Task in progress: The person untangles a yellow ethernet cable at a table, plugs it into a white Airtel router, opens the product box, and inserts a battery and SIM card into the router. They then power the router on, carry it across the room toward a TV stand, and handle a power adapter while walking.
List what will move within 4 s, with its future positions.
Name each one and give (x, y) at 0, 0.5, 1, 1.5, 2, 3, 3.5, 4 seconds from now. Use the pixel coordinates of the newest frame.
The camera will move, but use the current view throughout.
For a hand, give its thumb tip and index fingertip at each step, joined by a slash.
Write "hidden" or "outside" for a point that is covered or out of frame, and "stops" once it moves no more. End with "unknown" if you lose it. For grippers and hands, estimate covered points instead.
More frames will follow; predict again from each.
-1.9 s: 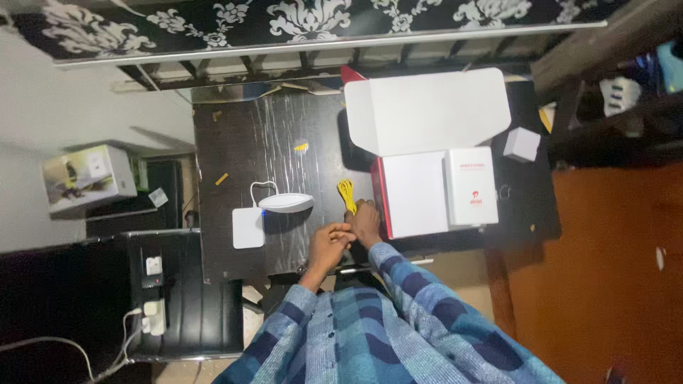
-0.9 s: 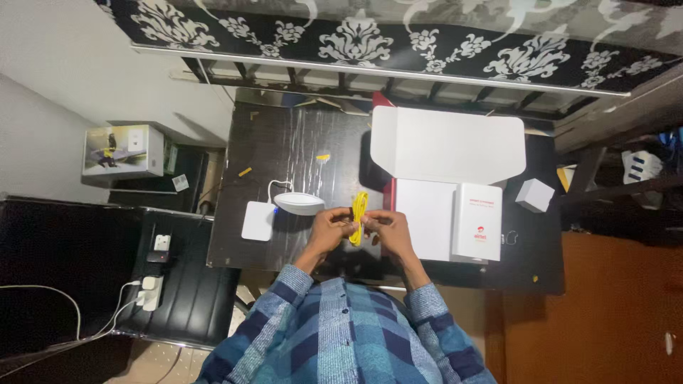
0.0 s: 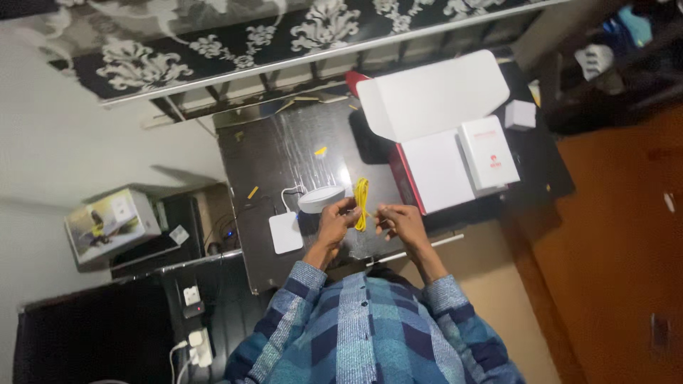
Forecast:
yellow ethernet cable: (361, 205) (358, 213) (365, 207) (382, 208) (393, 194) (386, 201) (394, 194) (393, 193)
left hand: (359, 210)/(360, 202) (353, 225)/(358, 210) (361, 215)/(362, 202) (381, 206)/(376, 194) (392, 210)/(390, 194) (387, 191)/(387, 181) (398, 194)/(393, 169) (396, 192)/(390, 178)
right hand: (382, 208)/(376, 216) (369, 223)/(365, 231) (372, 220)/(364, 227) (394, 215)/(399, 217) (408, 199)/(407, 205) (408, 191)/(405, 195) (409, 191)/(407, 201) (408, 197)/(405, 203)

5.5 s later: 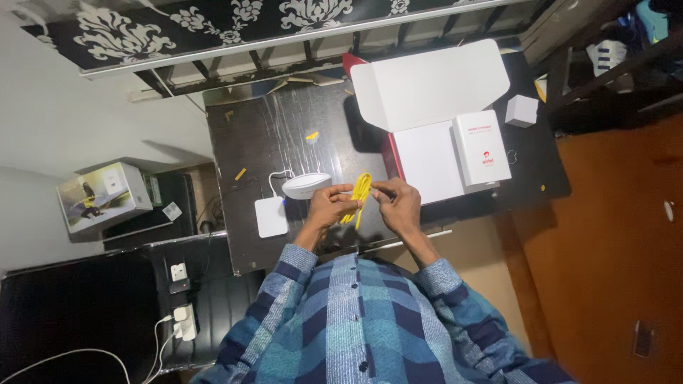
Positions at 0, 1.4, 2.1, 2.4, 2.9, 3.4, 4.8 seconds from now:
yellow ethernet cable: (357, 199) (477, 171) (489, 165) (483, 158) (383, 170) (344, 170) (359, 155)
thin twist tie: hidden (521, 180) (516, 157) (525, 159) (525, 159) hidden hidden
left hand: (358, 204)/(352, 188) (485, 175)/(488, 171) (499, 165)/(497, 161) (487, 159)/(491, 149) (380, 169)/(387, 163) (328, 162)/(345, 159) (357, 160)/(361, 161)
right hand: (374, 192)/(373, 182) (524, 189)/(521, 187) (529, 166)/(529, 162) (511, 162)/(504, 162) (462, 159)/(461, 155) (391, 178)/(400, 160) (375, 165)/(379, 147)

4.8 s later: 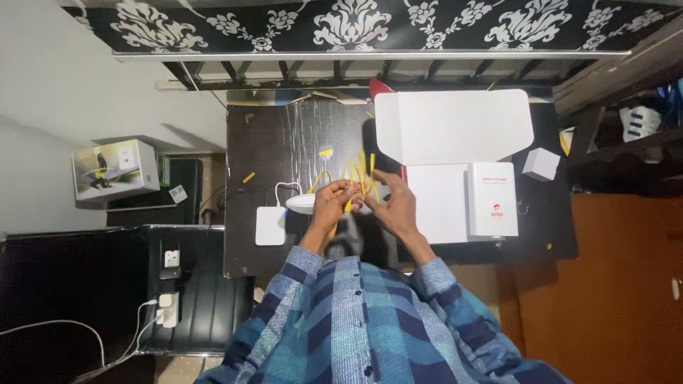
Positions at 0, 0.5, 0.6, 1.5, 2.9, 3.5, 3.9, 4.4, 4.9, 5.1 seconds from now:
yellow ethernet cable: (355, 181) (348, 184) (345, 181) (330, 184) stops
white oval router: (302, 204) (302, 204) (302, 204) (315, 208) (312, 238) (312, 245) stops
left hand: (353, 186)/(357, 186) (337, 183)/(341, 181) (342, 186)/(346, 184) (295, 199)/(280, 205) (307, 240)/(305, 237) (305, 249)/(304, 244) stops
right hand: (369, 196)/(376, 178) (384, 182)/(383, 182) (364, 190)/(363, 191) (339, 184)/(337, 183) (336, 204)/(335, 202) (322, 208)/(320, 205) (319, 212)/(317, 210) (315, 216)/(315, 213) (316, 218)/(314, 212) (321, 218)/(319, 213)

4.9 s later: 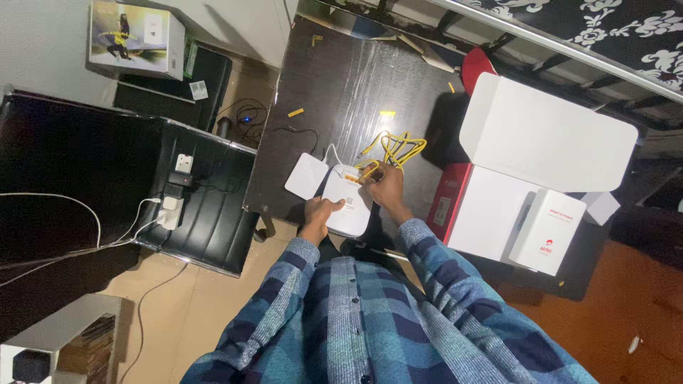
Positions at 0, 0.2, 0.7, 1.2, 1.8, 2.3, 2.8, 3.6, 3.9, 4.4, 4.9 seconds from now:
yellow ethernet cable: (394, 150) (395, 150) (394, 156) (394, 156) (391, 142) (412, 143) (413, 156) (418, 167) (421, 180) (422, 188) (422, 173)
white oval router: (347, 202) (347, 201) (352, 193) (358, 186) stops
left hand: (343, 202)/(342, 198) (344, 202)/(343, 198) (347, 187)/(328, 175) (347, 165)/(331, 171) (354, 172)/(329, 170) (354, 172)/(331, 172) (359, 166)/(338, 151) (419, 217)/(417, 205) (424, 214)/(413, 179) (437, 172)/(426, 182) (432, 129)/(414, 148)
right hand: (366, 178)/(365, 171) (368, 179)/(368, 174) (375, 206)/(371, 189) (385, 205)/(375, 185) (393, 161)/(386, 160) (426, 148)/(419, 141) (420, 188)/(426, 181) (432, 183)/(438, 167) (448, 182)/(447, 178) (442, 196)/(442, 181) (452, 201)/(448, 199)

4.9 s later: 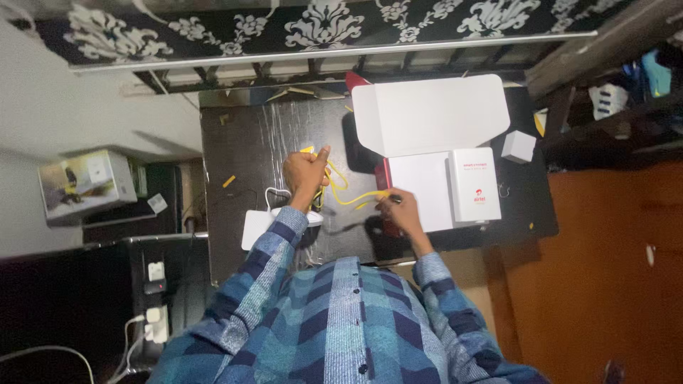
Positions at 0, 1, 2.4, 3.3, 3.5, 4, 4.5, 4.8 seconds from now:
yellow ethernet cable: (337, 186) (342, 210) (365, 210) (378, 210) (387, 208) (393, 209) (376, 208) (373, 213)
white rectangular Airtel unit: (475, 185) (475, 185) (475, 185) (483, 185) (481, 185) (456, 182) (449, 179) (446, 175)
left hand: (328, 149)/(325, 169) (412, 224)/(409, 222) (402, 238)/(404, 235) (476, 209)/(466, 199) (474, 207)/(465, 197) (453, 203)/(444, 196) (447, 193)/(445, 197) (443, 177)/(440, 180)
right hand: (379, 199)/(377, 199) (432, 225)/(432, 211) (460, 240)/(457, 238) (501, 219)/(502, 214) (507, 215)/(506, 207) (486, 211)/(484, 204) (488, 210)/(490, 205) (473, 213)/(471, 208)

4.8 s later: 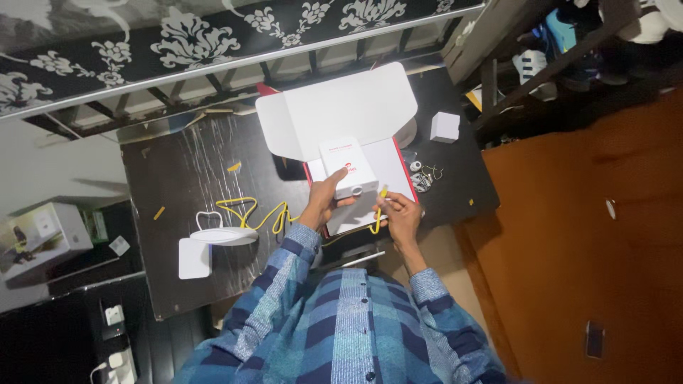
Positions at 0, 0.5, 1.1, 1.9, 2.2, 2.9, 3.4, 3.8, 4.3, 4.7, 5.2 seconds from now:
left hand: (344, 170)/(349, 173) (345, 160)/(349, 161) (344, 158)/(348, 159) (354, 176)/(354, 178) (356, 180)/(357, 180) (358, 180)/(357, 183) (361, 181)/(358, 187) (358, 177)/(356, 184) (335, 181)/(333, 170) (344, 195)/(340, 166) (345, 188)/(339, 167)
right hand: (379, 200)/(380, 195) (366, 202)/(362, 204) (367, 198)/(361, 205) (366, 203)/(364, 212) (367, 204)/(366, 213) (369, 204)/(366, 209) (370, 202)/(366, 208) (374, 197)/(372, 203) (380, 183)/(384, 172) (378, 175)/(382, 164) (377, 174)/(380, 164)

